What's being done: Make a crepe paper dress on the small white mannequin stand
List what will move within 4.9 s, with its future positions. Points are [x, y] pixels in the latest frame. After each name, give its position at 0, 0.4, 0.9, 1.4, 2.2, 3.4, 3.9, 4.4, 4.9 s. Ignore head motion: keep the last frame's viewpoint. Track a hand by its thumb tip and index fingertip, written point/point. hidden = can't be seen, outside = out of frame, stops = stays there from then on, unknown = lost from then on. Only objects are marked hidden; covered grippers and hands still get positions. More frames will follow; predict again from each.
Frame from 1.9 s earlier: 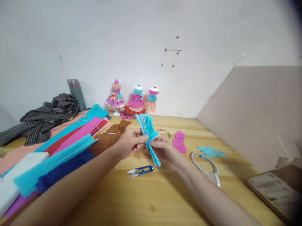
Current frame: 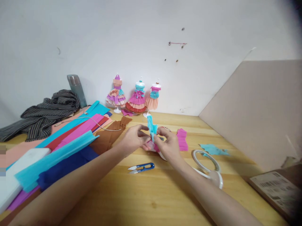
left hand: [155, 138]/[150, 133] [156, 133]/[148, 127] [153, 127]/[144, 131] [149, 128]/[145, 131] [149, 133]/[150, 131] [145, 134]/[141, 120] [148, 135]/[147, 123] [145, 129]/[145, 129] [142, 128]/[143, 130]
right hand: [153, 134]/[154, 138] [160, 129]/[161, 133] [162, 128]/[161, 133] [160, 130]/[162, 134] [158, 131]/[160, 136] stops

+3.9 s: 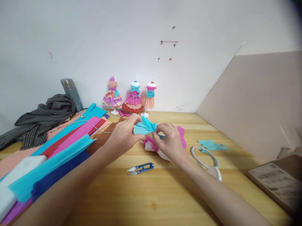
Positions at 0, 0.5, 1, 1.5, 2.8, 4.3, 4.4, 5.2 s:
pleated turquoise crepe paper: [148, 127] [148, 127] [148, 127] [147, 127] [146, 128] [144, 130] [144, 130] [145, 135]
left hand: [144, 135]/[142, 124] [141, 130]/[141, 130] [138, 129]/[139, 131] [137, 130]/[138, 132] [140, 132]/[141, 133] [133, 130]/[132, 132] [134, 129]/[136, 124] [141, 140]/[137, 134]
right hand: [154, 132]/[156, 135] [154, 132]/[155, 136] [154, 132]/[155, 136] [153, 132]/[155, 136] [151, 134]/[153, 138] [150, 135]/[152, 139] [150, 135]/[152, 140] [148, 139]/[150, 144]

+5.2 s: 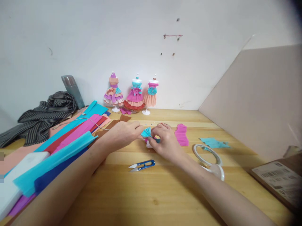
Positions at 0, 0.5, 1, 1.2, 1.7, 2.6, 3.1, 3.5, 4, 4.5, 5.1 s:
pleated turquoise crepe paper: [147, 132] [146, 133] [146, 133] [146, 133] [146, 133] [142, 133] [143, 132] [145, 129] [146, 130] [152, 126] [156, 130]
left hand: [143, 137]/[139, 131] [138, 132]/[136, 135] [141, 134]/[141, 130] [142, 136]/[137, 133] [138, 134]/[135, 135] [133, 144]/[140, 131] [136, 137]/[139, 117] [139, 126]/[138, 121] [139, 128]/[138, 116] [135, 123]/[136, 119] [151, 142]/[153, 139]
right hand: [150, 136]/[152, 141] [150, 137]/[152, 141] [150, 136]/[152, 142] [150, 137]/[152, 142] [150, 137]/[151, 141] [150, 137]/[152, 142] [152, 134]/[155, 139] [154, 133]/[156, 137] [154, 133]/[156, 137] [150, 133]/[153, 136] [156, 141]/[148, 143]

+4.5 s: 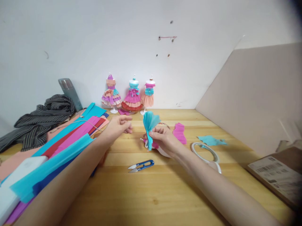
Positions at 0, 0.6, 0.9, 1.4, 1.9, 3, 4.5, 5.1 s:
pleated turquoise crepe paper: [150, 126] [153, 130] [151, 130] [151, 125] [147, 129] [152, 128] [145, 128] [144, 131]
left hand: [133, 124]/[134, 120] [149, 142]/[151, 139] [151, 141]/[148, 138] [147, 134]/[149, 133] [148, 134]/[147, 136] [148, 129]/[147, 140] [148, 134]/[146, 132] [149, 135]/[146, 137]
right hand: [148, 134]/[151, 137] [153, 141]/[146, 143] [151, 141]/[147, 145] [150, 128]/[154, 134] [145, 133]/[149, 138] [151, 135]/[148, 139] [143, 137]/[146, 138] [149, 138]/[144, 141]

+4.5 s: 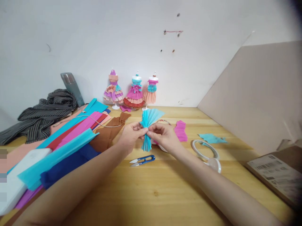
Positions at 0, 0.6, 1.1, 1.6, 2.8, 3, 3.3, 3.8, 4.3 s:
pleated turquoise crepe paper: [148, 124] [146, 126] [144, 150] [142, 129] [146, 129] [141, 122] stops
left hand: [151, 129]/[148, 128] [151, 131]/[148, 133] [154, 145]/[151, 147] [148, 128]/[145, 135] [152, 133]/[149, 136] [150, 127]/[145, 129] [151, 126]/[145, 132] stops
right hand: [146, 132]/[149, 134] [151, 134]/[146, 137] [150, 142]/[138, 134] [151, 134]/[145, 134] [149, 134]/[146, 138] [148, 131]/[147, 128] [147, 133]/[147, 128] [147, 131]/[148, 135] [146, 132]/[147, 132]

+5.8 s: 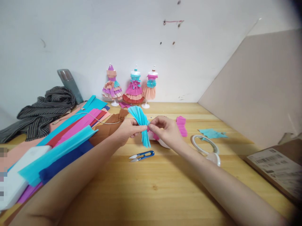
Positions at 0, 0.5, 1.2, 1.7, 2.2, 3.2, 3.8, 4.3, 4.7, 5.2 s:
pleated turquoise crepe paper: [142, 122] [144, 129] [135, 118] [149, 127] [144, 122] [157, 109] [159, 106] [159, 106] [163, 108] [160, 106]
white mannequin stand with magenta paper: [154, 136] [154, 136] [156, 135] [161, 110] [159, 102] [172, 90] [173, 87] [175, 80] [175, 82] [171, 82]
left hand: [150, 127]/[145, 130] [151, 134]/[146, 136] [141, 121]/[132, 125] [154, 134]/[152, 132] [153, 130]/[150, 127] [162, 114]/[159, 116] [164, 112]/[161, 114] [163, 110]/[162, 112] [167, 113]/[167, 115] [163, 109]/[160, 113]
right hand: [149, 125]/[151, 127] [144, 129]/[149, 132] [159, 143]/[161, 141] [157, 123]/[159, 119] [152, 124]/[155, 117] [159, 112]/[158, 109] [160, 109]/[161, 108] [168, 105]/[161, 106] [167, 103]/[160, 106] [173, 104]/[161, 112]

